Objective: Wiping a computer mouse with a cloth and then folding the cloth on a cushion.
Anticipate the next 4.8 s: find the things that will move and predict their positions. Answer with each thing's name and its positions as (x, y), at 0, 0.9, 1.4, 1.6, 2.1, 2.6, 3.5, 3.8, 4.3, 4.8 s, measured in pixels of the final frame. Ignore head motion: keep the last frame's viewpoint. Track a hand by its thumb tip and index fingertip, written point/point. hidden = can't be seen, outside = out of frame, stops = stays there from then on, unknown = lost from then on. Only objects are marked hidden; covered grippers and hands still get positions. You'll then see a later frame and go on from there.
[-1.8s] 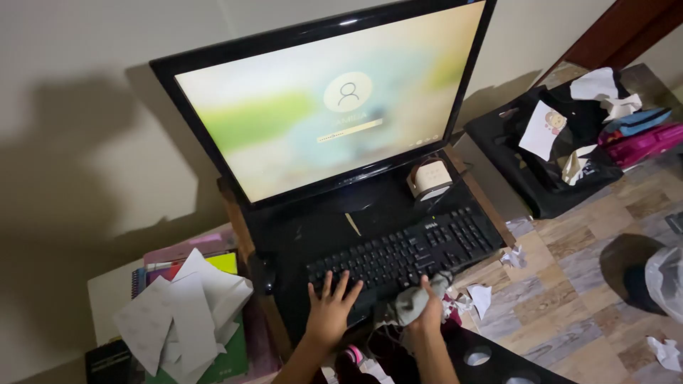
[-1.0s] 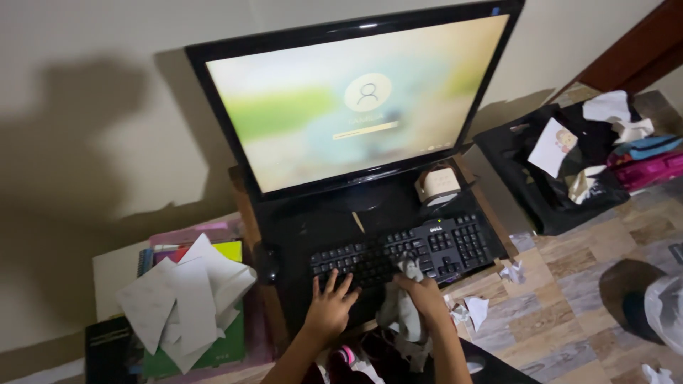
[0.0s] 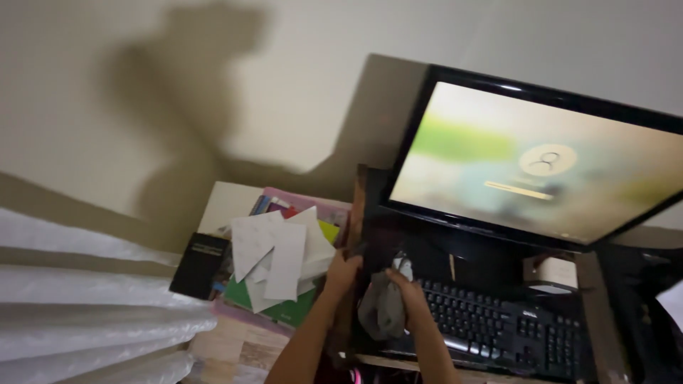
gray cloth: (382, 304) (384, 277) (362, 281) (359, 284) (327, 250) (359, 264) (373, 259) (394, 249) (379, 268) (372, 272)
black computer mouse: (355, 250) (349, 254) (330, 243) (335, 243) hidden hidden (382, 232) (377, 234) (371, 258) (377, 243)
left hand: (358, 260)/(351, 252) (349, 227)/(358, 232) (340, 221)/(346, 225) (339, 215)/(348, 227) (340, 239)/(348, 252) (365, 240)/(374, 241) (386, 238)/(389, 241) (377, 215)/(389, 236) (390, 230)/(394, 231) (386, 219)/(392, 214)
right hand: (388, 272)/(385, 279) (413, 255)/(382, 246) (401, 280)/(376, 268) (398, 290)/(378, 268) (331, 241)/(354, 227) (375, 242)/(375, 249) (380, 240)/(388, 230) (364, 277)/(356, 249) (393, 236)/(404, 222) (369, 253)/(388, 247)

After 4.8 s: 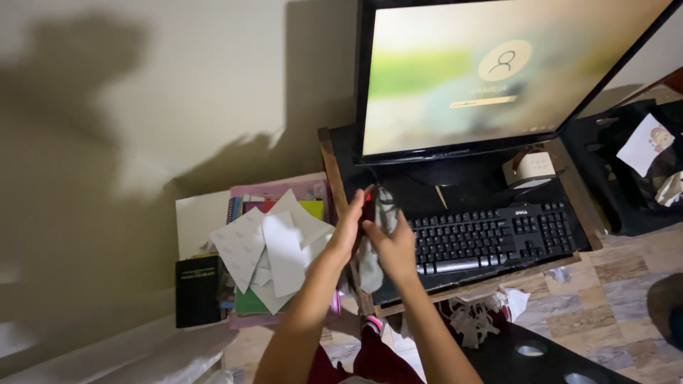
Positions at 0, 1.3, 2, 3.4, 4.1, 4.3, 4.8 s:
gray cloth: (375, 240) (365, 227) (368, 238) (363, 228) (380, 262) (381, 272) (379, 275)
left hand: (372, 185)/(373, 176) (361, 211)/(375, 209) (368, 187)/(379, 182) (360, 178)/(366, 182) (368, 195)/(372, 194) (365, 187)/(369, 188) (379, 207)/(369, 193)
right hand: (366, 224)/(380, 210) (350, 244)/(358, 207) (375, 227)/(385, 194) (367, 201)/(377, 174) (386, 259)/(371, 248) (399, 234)/(397, 224) (383, 229)/(384, 240)

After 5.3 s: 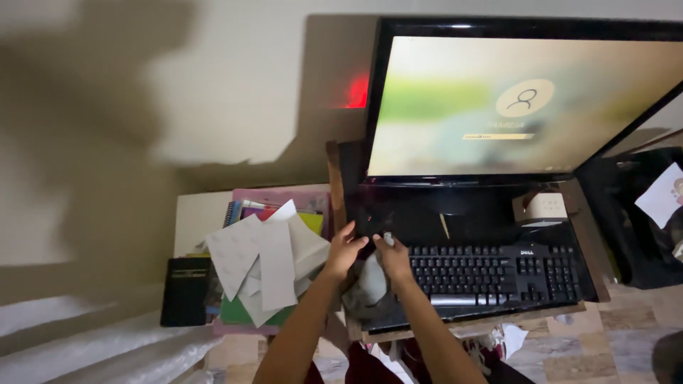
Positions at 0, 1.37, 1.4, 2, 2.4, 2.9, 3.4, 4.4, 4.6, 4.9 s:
gray cloth: (368, 285) (427, 275) (431, 273) (460, 288) (477, 318) (496, 349) (531, 293) (592, 214) (596, 211) (601, 212)
left hand: (375, 235)/(360, 218) (430, 305)/(412, 252) (435, 314)/(417, 253) (446, 281)/(454, 280) (479, 298)/(491, 295) (500, 342)/(506, 304) (548, 265)/(535, 253) (578, 217)/(579, 176) (568, 217)/(582, 174) (583, 205)/(562, 172)
right hand: (375, 238)/(379, 239) (461, 237)/(441, 230) (467, 239)/(446, 232) (485, 290)/(477, 273) (484, 335)/(480, 318) (501, 366)/(512, 356) (566, 307)/(568, 296) (617, 207)/(595, 206) (623, 204)/(593, 205) (635, 211)/(608, 209)

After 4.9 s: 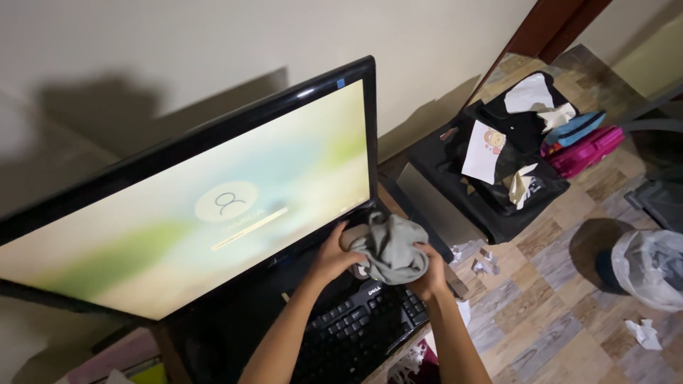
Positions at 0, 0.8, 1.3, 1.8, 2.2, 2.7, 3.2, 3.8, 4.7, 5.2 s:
gray cloth: (392, 249) (400, 261) (347, 282) (343, 273) (335, 284) (318, 290) (343, 306) (338, 329) (334, 308) (331, 326)
small cream cube speaker: (355, 240) (350, 269) (349, 279) (348, 290) (343, 294) (337, 298) (330, 303) (326, 328) (326, 323) (314, 307)
left hand: (365, 258)/(347, 222) (327, 260)/(332, 244) (331, 262)/(333, 249) (347, 277)/(349, 264) (325, 276)/(330, 266) (327, 284)/(321, 278) (316, 293)/(308, 304) (310, 310)/(326, 318) (306, 310)/(332, 313) (292, 302)/(313, 305)
right hand: (413, 239)/(400, 239) (396, 282)/(410, 252) (333, 328)/(319, 316) (351, 290)/(345, 263) (343, 322)/(335, 298) (298, 332)/(295, 304) (311, 345)/(353, 305) (316, 338)/(333, 308) (313, 330)/(327, 327) (321, 345)/(328, 360)

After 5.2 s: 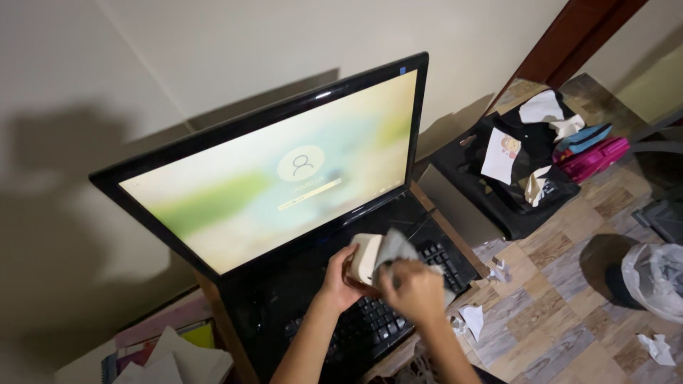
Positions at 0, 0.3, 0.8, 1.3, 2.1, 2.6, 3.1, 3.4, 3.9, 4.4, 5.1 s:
gray cloth: (397, 254) (400, 251) (399, 288) (385, 328) (415, 247) (373, 246) (392, 272) (395, 287) (407, 259) (403, 261) (411, 274)
small cream cube speaker: (365, 261) (370, 279) (376, 267) (381, 272) (379, 276) (373, 272) (367, 278) (364, 276) (374, 267) stops
left hand: (355, 245)/(371, 251) (369, 257)/(385, 262) (368, 258)/(370, 241) (392, 277)/(372, 243) (369, 257)/(369, 246) (361, 254)/(369, 246) (350, 259)/(358, 245) (345, 250)/(353, 239) (382, 274)/(355, 238) (340, 255)/(363, 241) (368, 272)/(371, 243)
right hand: (390, 266)/(392, 283) (376, 247)/(381, 263) (402, 274)/(395, 285) (396, 273)/(387, 269) (394, 257)/(401, 247) (382, 266)/(378, 254) (395, 246)/(383, 244) (390, 276)/(394, 261) (392, 280)/(399, 262) (406, 250)/(393, 247) (412, 264)/(414, 254)

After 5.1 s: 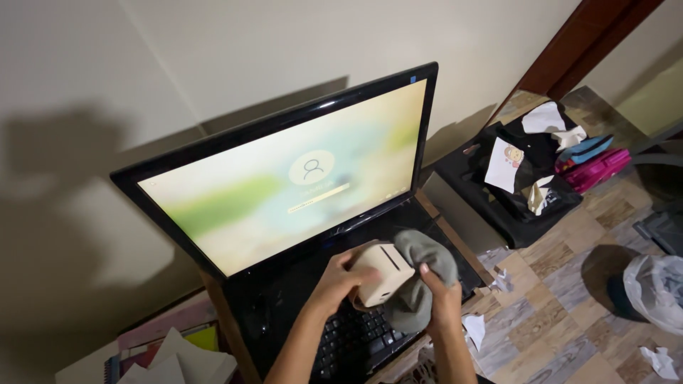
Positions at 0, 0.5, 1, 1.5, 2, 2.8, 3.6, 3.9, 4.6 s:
gray cloth: (420, 277) (407, 310) (420, 282) (430, 261) (438, 219) (429, 222) (409, 257) (354, 271) (220, 344)
small cream cube speaker: (381, 273) (393, 276) (393, 266) (402, 249) (406, 226) (398, 228) (404, 222) stops
left hand: (379, 275)/(381, 246) (388, 307)/(409, 292) (392, 267)/(366, 235) (403, 257)/(400, 225) (414, 238)/(394, 206) (399, 238)/(386, 208) (396, 236)/(397, 230) (335, 253)/(337, 246) (192, 333)/(196, 310)
right hand: (421, 267)/(423, 258) (405, 270)/(393, 258) (403, 280)/(416, 265) (420, 257)/(421, 253) (436, 231)/(432, 218) (423, 226)/(423, 223) (440, 231)/(405, 233) (385, 243)/(369, 234) (234, 336)/(239, 315)

